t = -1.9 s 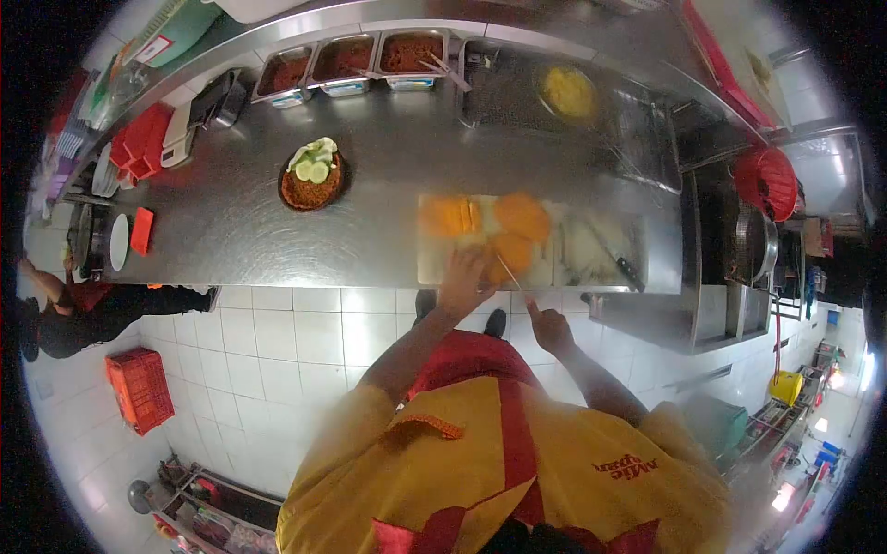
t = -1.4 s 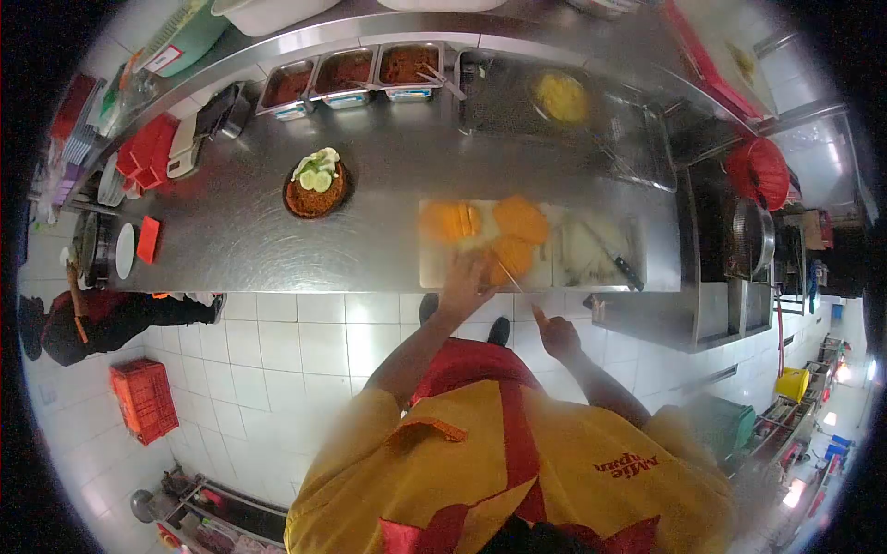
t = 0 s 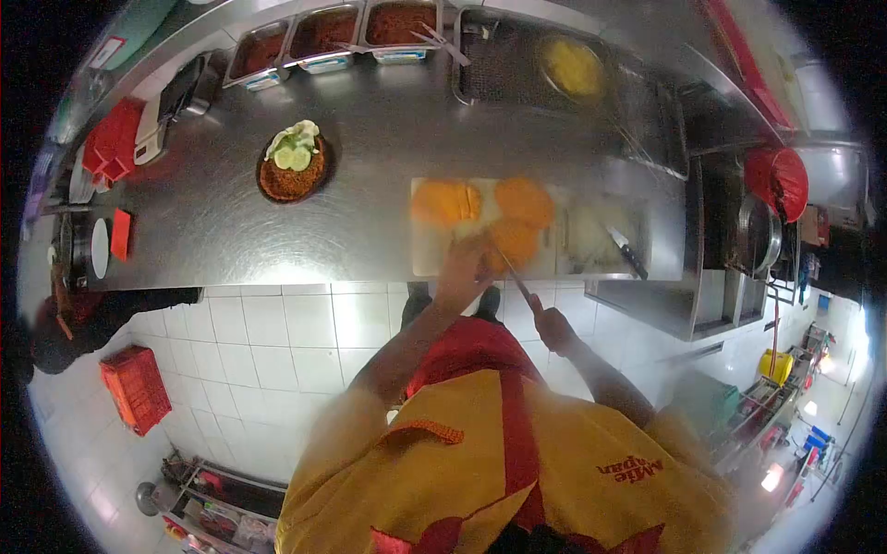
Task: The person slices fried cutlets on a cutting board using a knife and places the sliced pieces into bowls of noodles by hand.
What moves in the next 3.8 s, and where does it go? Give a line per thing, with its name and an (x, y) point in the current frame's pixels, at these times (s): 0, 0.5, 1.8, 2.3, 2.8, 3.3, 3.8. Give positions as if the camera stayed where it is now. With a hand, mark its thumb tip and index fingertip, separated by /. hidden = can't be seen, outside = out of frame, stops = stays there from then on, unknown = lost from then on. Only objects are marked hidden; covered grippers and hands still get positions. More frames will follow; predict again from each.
yellow-handled knife: (521, 285) (523, 288) (542, 280) (537, 260) hidden hidden hidden
left hand: (497, 274)/(486, 246) (494, 275)/(483, 247) (491, 288)/(482, 260) (489, 278)/(471, 255) (498, 276)/(480, 253) (491, 282)/(476, 261) (401, 426)/(397, 424)
right hand: (528, 320)/(537, 306) (535, 319)/(534, 323) (539, 304)/(550, 302) (514, 274)/(527, 289) (492, 260)/(510, 271) (486, 261)/(506, 270) (453, 282)/(478, 286)

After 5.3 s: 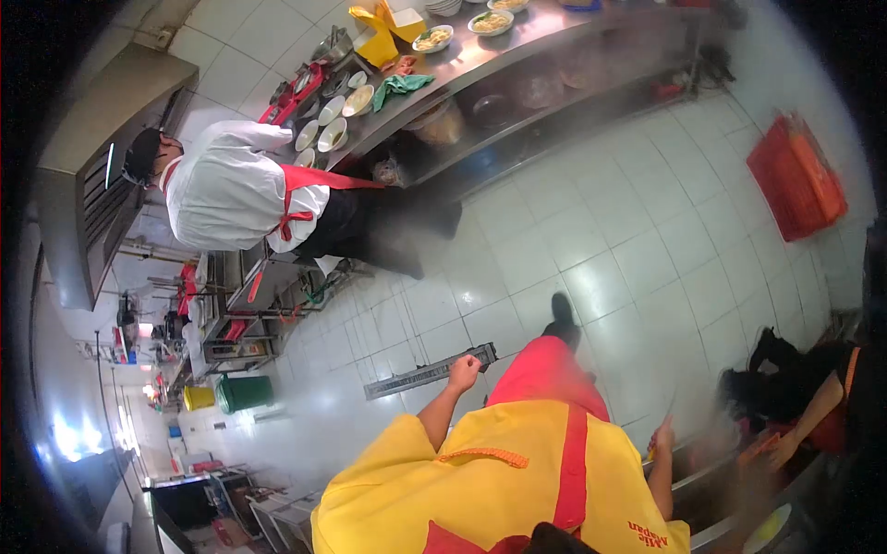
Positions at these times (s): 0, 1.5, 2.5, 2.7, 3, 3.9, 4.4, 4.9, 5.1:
yellow-handled knife: (667, 421) (664, 126) (650, 124) (647, 124) (642, 120) hidden hidden (351, 377) (347, 411)
left hand: (478, 361)/(477, 364) (531, 207)/(531, 219) (536, 197)/(537, 205) (539, 196)/(538, 206) (541, 199)/(542, 213) (553, 320)/(558, 327) (525, 375)/(536, 374) (486, 428)/(493, 423) (488, 448)/(494, 436)
right hand: (671, 413)/(658, 434) (661, 122)/(675, 137) (653, 124)/(667, 137) (650, 123)/(664, 137) (645, 119)/(661, 134) (520, 158)/(542, 150) (437, 252)/(447, 233) (354, 374)/(356, 360) (346, 409)/(350, 396)

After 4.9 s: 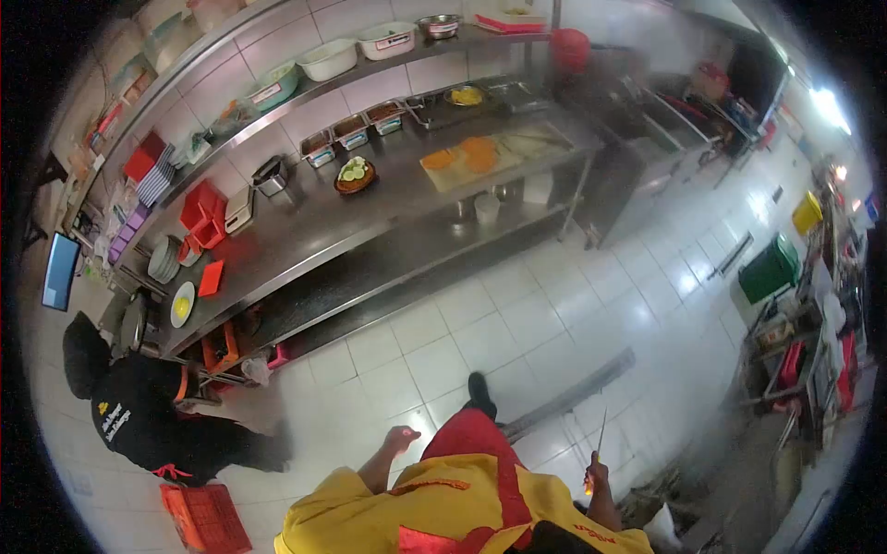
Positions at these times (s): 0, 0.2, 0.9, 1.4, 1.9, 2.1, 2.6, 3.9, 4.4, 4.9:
yellow-handled knife: (597, 446) (605, 395) hidden hidden hidden hidden hidden (536, 132) (510, 134) (510, 132)
fried cutlet: (480, 161) (480, 161) (481, 160) (471, 180) (458, 187) (455, 185) (457, 178) stops
left hand: (419, 433)/(415, 437) (423, 403)/(421, 415) (499, 137)/(478, 129) (489, 150)/(471, 142) (476, 160)/(459, 151) (476, 160)/(461, 150) (475, 155)/(466, 148) (494, 140)/(467, 143) (492, 146)/(473, 141) (495, 139)/(475, 137)
right hand: (594, 450)/(589, 470) (605, 399)/(600, 419) (606, 231)/(617, 245) (610, 225)/(622, 233) (601, 221)/(614, 231) (600, 222)/(613, 232) (598, 225)/(611, 234) (544, 129)/(555, 140) (513, 129)/(524, 137) (513, 126)/(523, 134)

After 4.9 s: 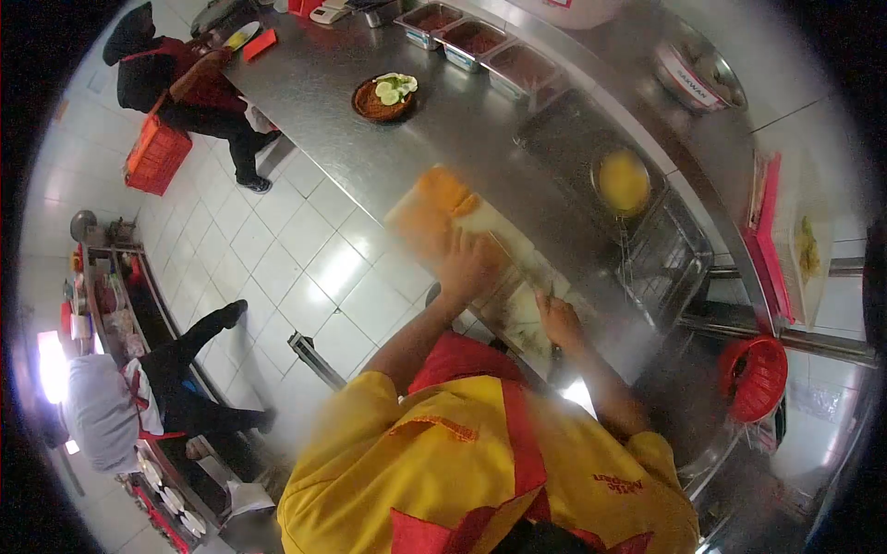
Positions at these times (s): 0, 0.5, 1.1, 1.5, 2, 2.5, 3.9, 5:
yellow-handled knife: (535, 288) (522, 278) (521, 278) (522, 277) (527, 280) (530, 285) (544, 306) (527, 284)
left hand: (500, 269)/(484, 236) (491, 264)/(478, 233) (493, 261)/(478, 231) (498, 261)/(479, 232) (496, 262)/(479, 232) (490, 268)/(474, 234) (486, 264)/(472, 235) (480, 275)/(468, 240)
right hand: (540, 292)/(546, 309) (523, 277)/(531, 296) (521, 276)/(531, 299) (522, 278)/(533, 301) (527, 278)/(537, 300) (535, 287)/(541, 312) (539, 310)/(548, 320) (528, 289)/(538, 314)

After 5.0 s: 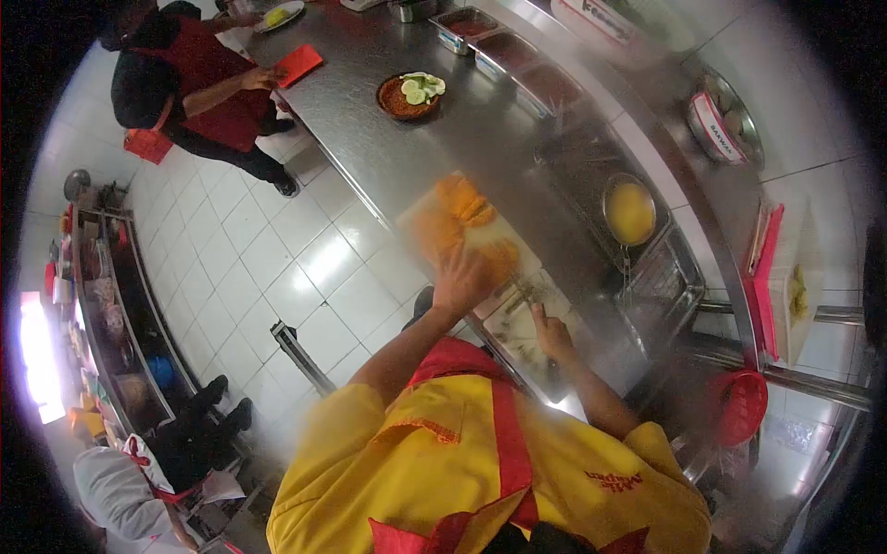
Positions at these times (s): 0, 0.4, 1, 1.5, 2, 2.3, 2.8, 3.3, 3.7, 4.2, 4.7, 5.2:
yellow-handled knife: (534, 302) (541, 310) (543, 313) (545, 323) (548, 335) (543, 318) (532, 330) (541, 318) (541, 316) (529, 312) (541, 317) (544, 324)
left hand: (491, 290)/(484, 254) (492, 285)/(482, 248) (487, 286)/(481, 250) (486, 289)/(478, 254) (486, 291)/(476, 255) (481, 288)/(469, 256) (480, 290)/(466, 260) (480, 292)/(466, 265) (484, 283)/(478, 261) (491, 284)/(473, 247) stops
right hand: (535, 308)/(540, 332) (530, 307)/(541, 334) (529, 319)/(538, 316) (529, 339)/(541, 327) (551, 340)/(557, 358) (526, 329)/(539, 335) (529, 319)/(528, 343) (531, 319)/(534, 340) (528, 321)/(532, 337) (517, 313)/(529, 327) (523, 310)/(531, 327) (523, 319)/(528, 341)

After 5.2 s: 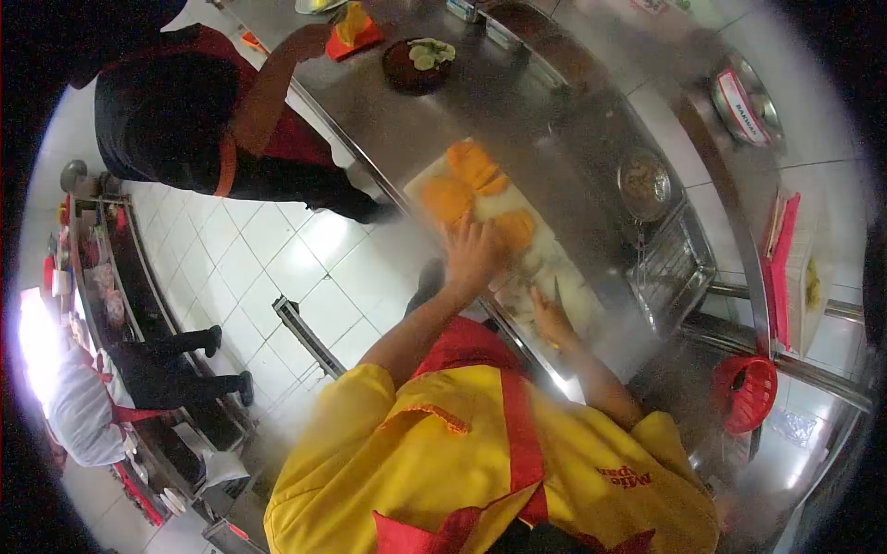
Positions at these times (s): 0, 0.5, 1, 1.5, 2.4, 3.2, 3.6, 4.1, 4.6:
yellow-handled knife: (557, 298) (557, 295) (558, 301) (563, 309) (564, 303) (562, 301) (561, 302) (541, 301) (532, 294)
right hand: (536, 292)/(540, 315) (537, 292)/(541, 312) (538, 292)/(536, 323) (543, 314)/(550, 331) (535, 297)/(539, 326) (536, 302)/(541, 325) (538, 300)/(542, 328) (522, 294)/(531, 304) (520, 288)/(532, 307)

